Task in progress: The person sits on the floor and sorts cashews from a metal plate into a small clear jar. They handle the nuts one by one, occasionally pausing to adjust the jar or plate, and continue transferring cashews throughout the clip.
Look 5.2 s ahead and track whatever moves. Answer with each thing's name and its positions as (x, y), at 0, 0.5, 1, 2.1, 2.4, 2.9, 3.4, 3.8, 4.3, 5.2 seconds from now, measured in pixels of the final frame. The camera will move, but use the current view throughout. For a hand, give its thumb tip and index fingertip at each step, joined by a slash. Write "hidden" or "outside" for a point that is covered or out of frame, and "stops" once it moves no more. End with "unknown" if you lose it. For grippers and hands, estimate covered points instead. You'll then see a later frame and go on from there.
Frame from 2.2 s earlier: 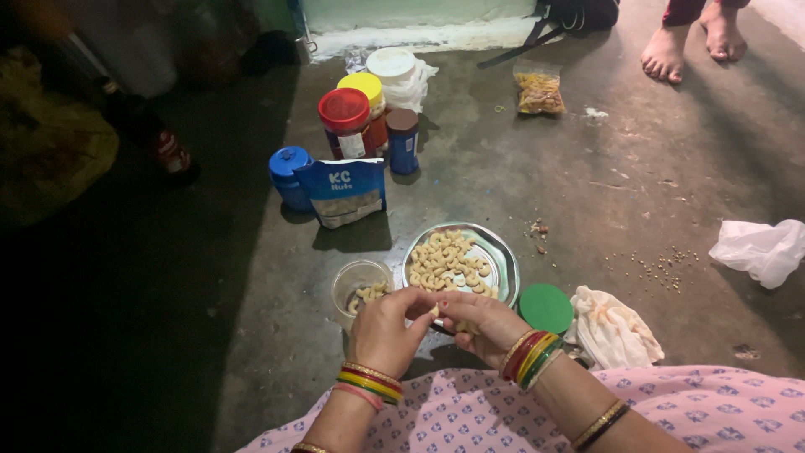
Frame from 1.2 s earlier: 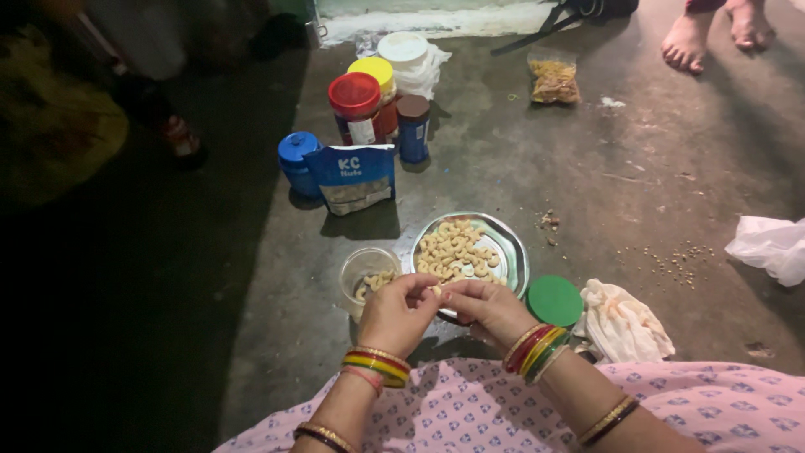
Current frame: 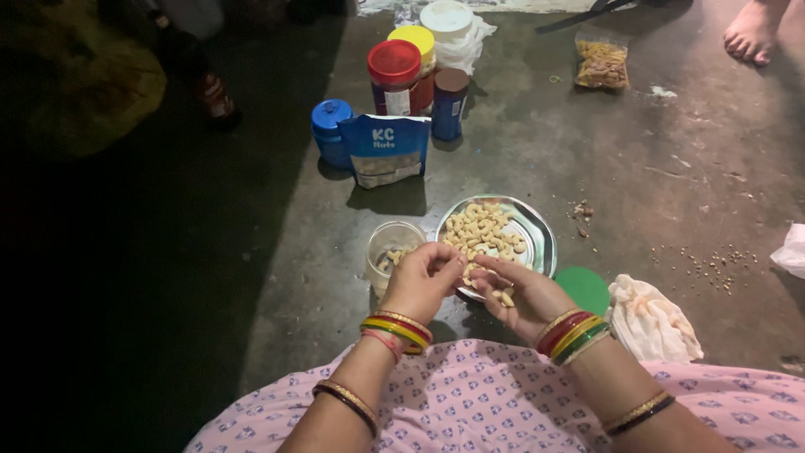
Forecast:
small bunch of cashews: (503, 297) (472, 275) (470, 277) hidden hidden hidden hidden hidden hidden hidden
single pale cashew: hidden hidden hidden hidden (495, 241) (482, 252) (472, 251) (472, 245) (463, 250) (459, 257)
left hand: (461, 261)/(462, 261) (420, 231)/(419, 230) (427, 246)/(417, 217) (464, 265)/(467, 256) (450, 249)/(456, 233) (404, 231)/(406, 218) (427, 253)/(402, 200) (407, 261)/(391, 198) (462, 263)/(457, 245) (457, 259)/(462, 249)
right hand: (491, 262)/(474, 260) (487, 275)/(469, 264) (481, 269)/(467, 263) (478, 270)/(467, 271) (491, 245)/(474, 241) (490, 255)/(468, 243) (484, 256)/(465, 238) (483, 254)/(465, 235) (479, 256)/(468, 246) (474, 264)/(469, 256)

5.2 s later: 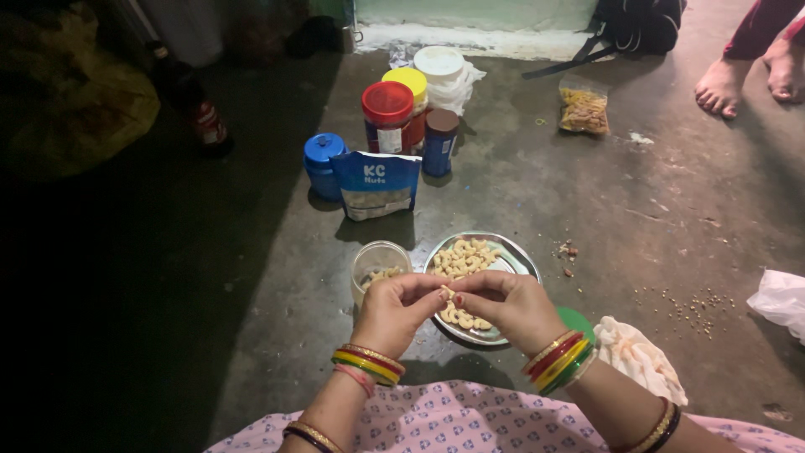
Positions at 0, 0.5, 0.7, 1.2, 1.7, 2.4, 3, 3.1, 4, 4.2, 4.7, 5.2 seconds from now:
single pale cashew: (447, 293) (442, 289) (400, 264) hidden hidden hidden hidden hidden hidden hidden hidden hidden
handful of cashews: hidden hidden hidden hidden hidden hidden hidden hidden (483, 286) (485, 290) (509, 273) (464, 303)
left hand: (445, 295)/(449, 285) (442, 290)/(443, 279) (402, 269)/(402, 253) (410, 271)/(406, 260) (407, 276)/(405, 252) (416, 280)/(418, 259) (419, 282)/(424, 261) (418, 281)/(424, 262) (425, 285)/(431, 265) (430, 292)/(433, 271) (421, 278)/(435, 271) (427, 285)/(445, 279)
right hand: (462, 300)/(457, 291) (459, 296)/(451, 287) (473, 274)/(468, 284) (462, 293)/(461, 277) (480, 310)/(473, 273) (462, 313)/(462, 268) (457, 303)/(455, 284) (461, 298)/(455, 281) (479, 269)/(476, 272) (477, 270)/(469, 264) (511, 246)/(500, 251) (476, 270)/(458, 270)

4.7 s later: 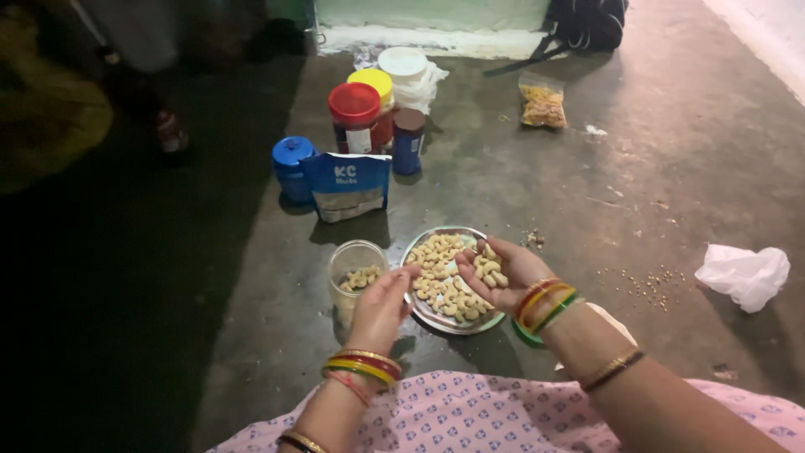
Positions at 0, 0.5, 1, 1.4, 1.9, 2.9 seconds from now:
handful of cashews: (488, 267) (448, 297) (422, 307) (406, 308) (409, 304) (415, 313)
left hand: (405, 275)/(418, 268) (412, 281)/(428, 274) (396, 283)/(419, 274) (383, 278)/(407, 270) (394, 279)/(417, 266) (397, 284)/(426, 275)
right hand: (489, 241)/(478, 246) (458, 264)/(441, 265) (442, 272)/(416, 274) (422, 280)/(402, 261) (439, 304)/(424, 282) (432, 312)/(427, 296)

